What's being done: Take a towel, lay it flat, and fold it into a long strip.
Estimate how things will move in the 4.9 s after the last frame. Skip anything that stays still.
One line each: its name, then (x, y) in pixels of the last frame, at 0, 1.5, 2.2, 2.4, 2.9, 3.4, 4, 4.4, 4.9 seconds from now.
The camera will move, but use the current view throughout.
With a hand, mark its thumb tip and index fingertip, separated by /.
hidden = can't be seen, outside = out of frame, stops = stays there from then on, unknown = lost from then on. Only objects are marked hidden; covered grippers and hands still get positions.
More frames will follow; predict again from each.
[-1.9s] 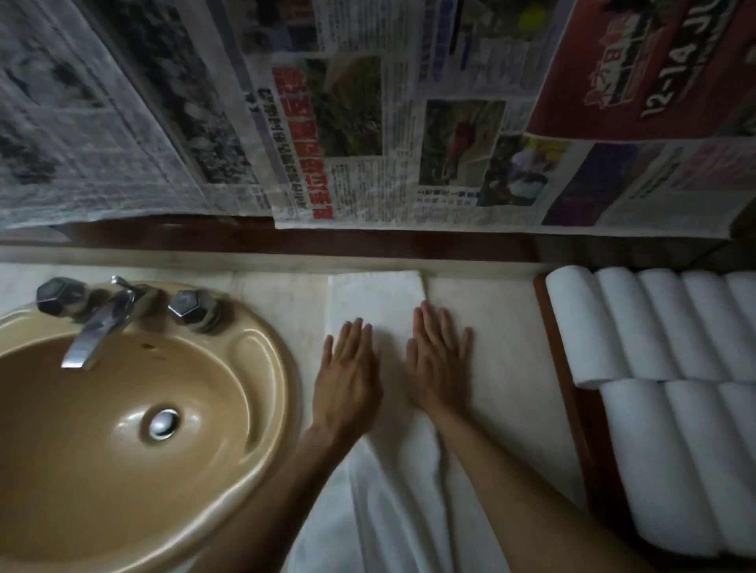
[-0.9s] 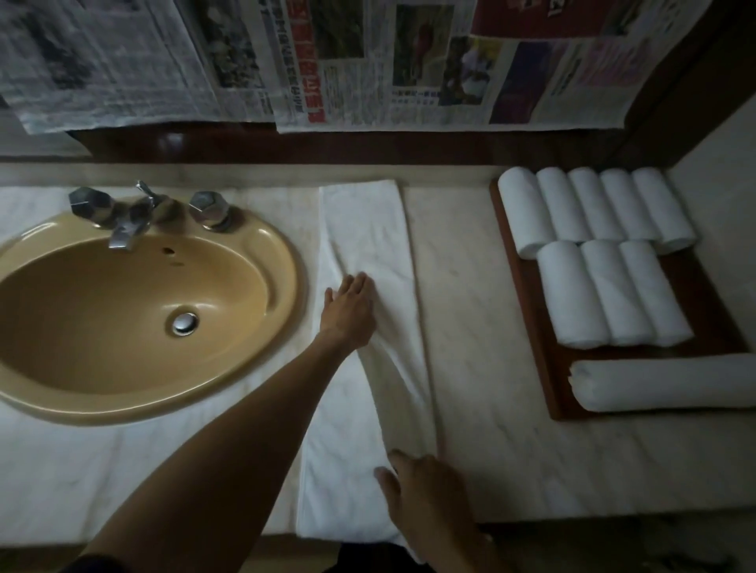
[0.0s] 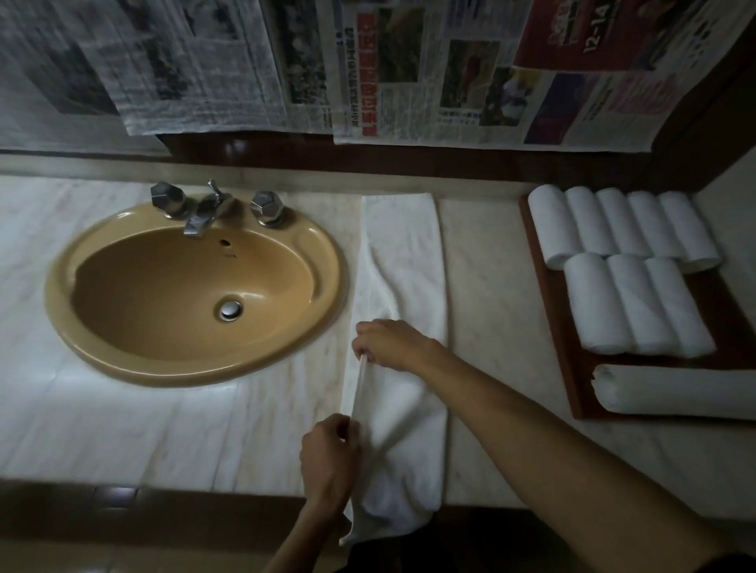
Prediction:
white hand towel: (399, 337) (399, 345) (398, 344) (398, 344) (402, 346) (400, 345) (396, 346) (399, 338) (401, 321)
left hand: (352, 419)/(357, 420) (344, 484)/(355, 495) (345, 485)/(352, 504) (346, 485)/(354, 502) (345, 479)/(355, 497) (348, 478)/(350, 494) (363, 427)/(352, 412) (396, 365)/(386, 342) (390, 288)/(378, 276)
right hand: (380, 350)/(365, 353) (422, 489)/(450, 514) (427, 489)/(445, 512) (426, 487)/(440, 505) (431, 492)/(434, 481) (393, 443)/(357, 422) (431, 401)/(433, 369) (434, 372)/(435, 350) (428, 325)/(431, 299)

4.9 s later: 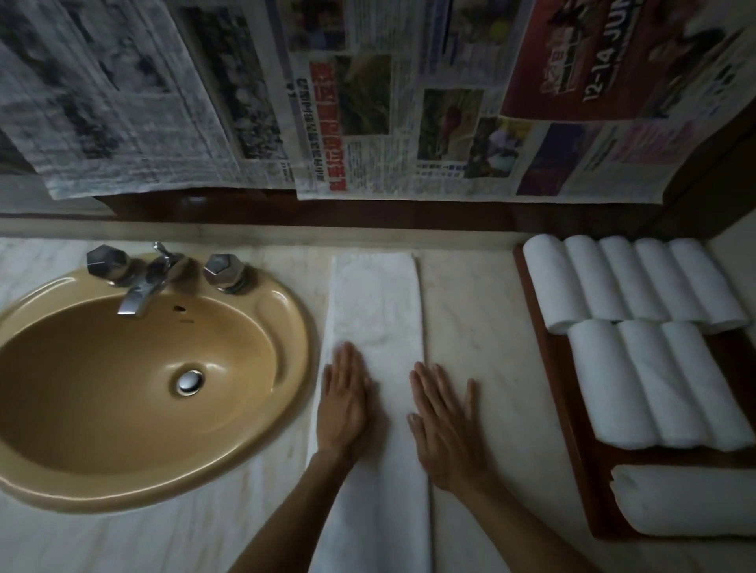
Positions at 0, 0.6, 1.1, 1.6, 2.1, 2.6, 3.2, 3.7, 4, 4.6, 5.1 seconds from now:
white hand towel: (380, 408) (375, 393) (376, 385) (377, 420) (372, 435) (373, 431) (379, 421) (373, 441) (369, 451) (371, 457) (371, 459)
left hand: (365, 372)/(354, 349) (375, 295)/(363, 270) (365, 282)/(354, 260) (338, 417)/(336, 389) (338, 539)/(341, 486) (345, 552)/(343, 498) (372, 439)/(375, 396) (297, 566)/(306, 545) outside outside outside
right hand: (413, 412)/(416, 375) (415, 412)/(418, 373) (416, 409)/(420, 372) (423, 406)/(427, 375) (399, 543)/(410, 492) (396, 558)/(410, 506) (398, 447)/(404, 408) outside/(372, 553) outside outside outside

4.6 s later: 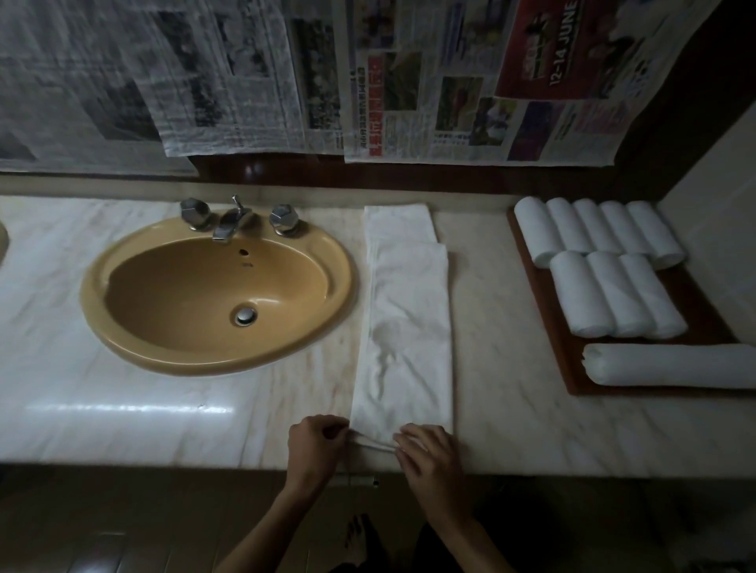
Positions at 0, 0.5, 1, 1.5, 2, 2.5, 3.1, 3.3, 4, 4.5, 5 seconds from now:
white hand towel: (406, 331) (406, 332) (406, 330) (405, 326) (409, 326) (411, 323) (407, 325) (405, 335) (407, 319) (403, 308) (402, 296)
left hand: (346, 430)/(349, 422) (347, 437)/(349, 429) (346, 437)/(352, 430) (428, 362)/(419, 339) (388, 347)/(366, 325) (415, 307)/(403, 287) (403, 318)/(393, 292) (395, 352)/(383, 324) (415, 349)/(414, 326) (398, 276)/(381, 262) (419, 239)/(407, 224)
right hand: (399, 446)/(394, 440) (400, 444)/(401, 447) (402, 446)/(401, 444) (439, 402)/(445, 373) (438, 387)/(443, 372) (432, 355)/(439, 330) (432, 352)/(440, 326) (433, 369)/(442, 340) (427, 362)/(431, 336) (430, 335)/(434, 319) (425, 295)/(431, 274)

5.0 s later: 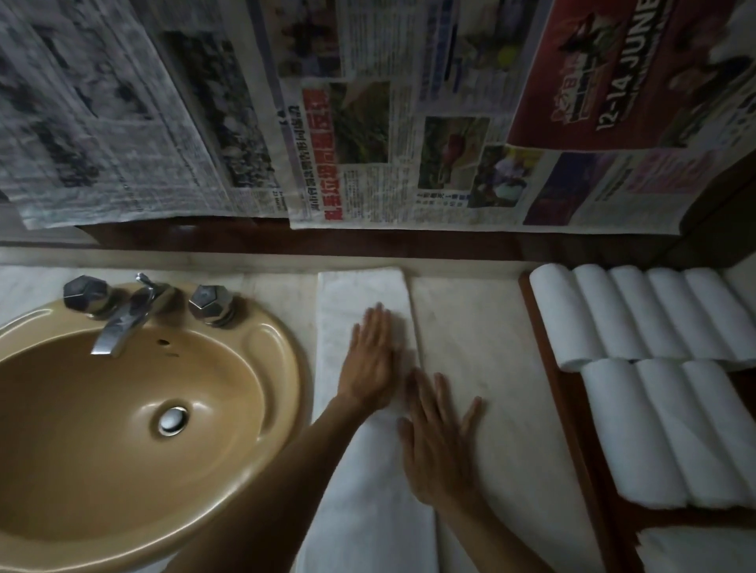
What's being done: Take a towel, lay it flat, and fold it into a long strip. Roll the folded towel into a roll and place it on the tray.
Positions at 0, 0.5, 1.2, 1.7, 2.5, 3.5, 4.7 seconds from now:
white hand towel: (371, 423) (374, 447) (369, 493) (376, 470) (371, 487) (372, 487) (366, 500)
left hand: (395, 340)/(381, 309) (365, 436)/(358, 406) outside (345, 476)/(344, 424) outside outside outside
right hand: (405, 419)/(414, 382) (407, 415)/(418, 380) outside (396, 482)/(412, 438) outside outside outside

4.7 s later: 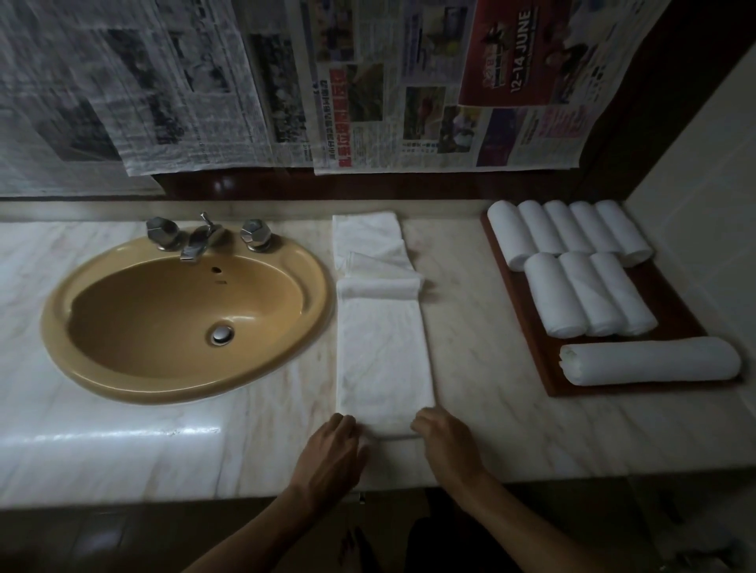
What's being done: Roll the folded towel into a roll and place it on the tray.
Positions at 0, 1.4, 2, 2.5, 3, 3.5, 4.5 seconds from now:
left hand: (361, 456)/(358, 454) (360, 423)/(368, 422) (349, 453)/(358, 447) (366, 430)/(356, 429) (355, 423)/(362, 426) (381, 474)/(382, 453) (381, 483)/(385, 453)
right hand: (425, 432)/(421, 443) (420, 450)/(416, 447) (428, 442)/(410, 432) (414, 431)/(411, 428) (410, 459)/(402, 444) (401, 459)/(394, 449) (399, 460)/(388, 456)

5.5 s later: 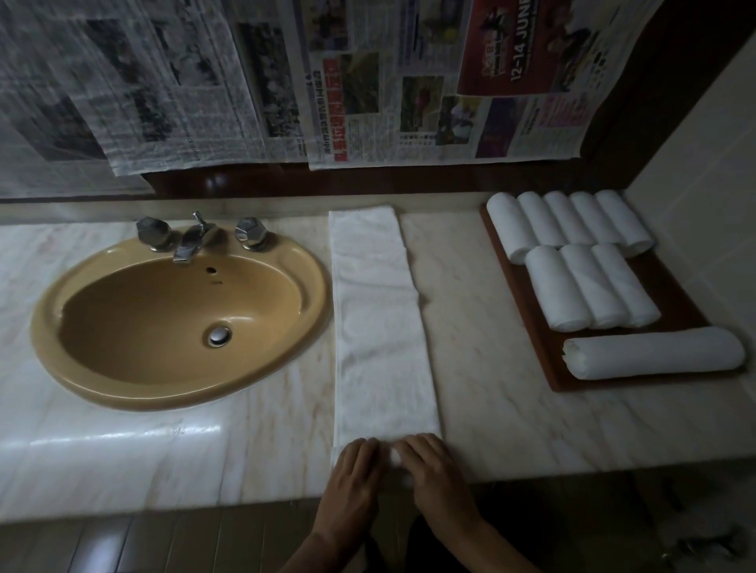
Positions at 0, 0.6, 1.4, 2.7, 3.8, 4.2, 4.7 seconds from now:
white hand towel: (380, 337) (379, 330) (378, 334) (376, 340) (376, 350) stops
left hand: (373, 483)/(382, 454) (387, 465)/(394, 452) (389, 469)/(391, 453) (374, 470)/(380, 441) (376, 476)/(378, 445) (382, 467)/(382, 446) (374, 469)/(381, 433)
right hand: (407, 468)/(395, 448) (413, 452)/(405, 432) (410, 462)/(401, 436) (403, 456)/(392, 435) (403, 463)/(401, 435) (417, 469)/(408, 439) (406, 458)/(396, 430)

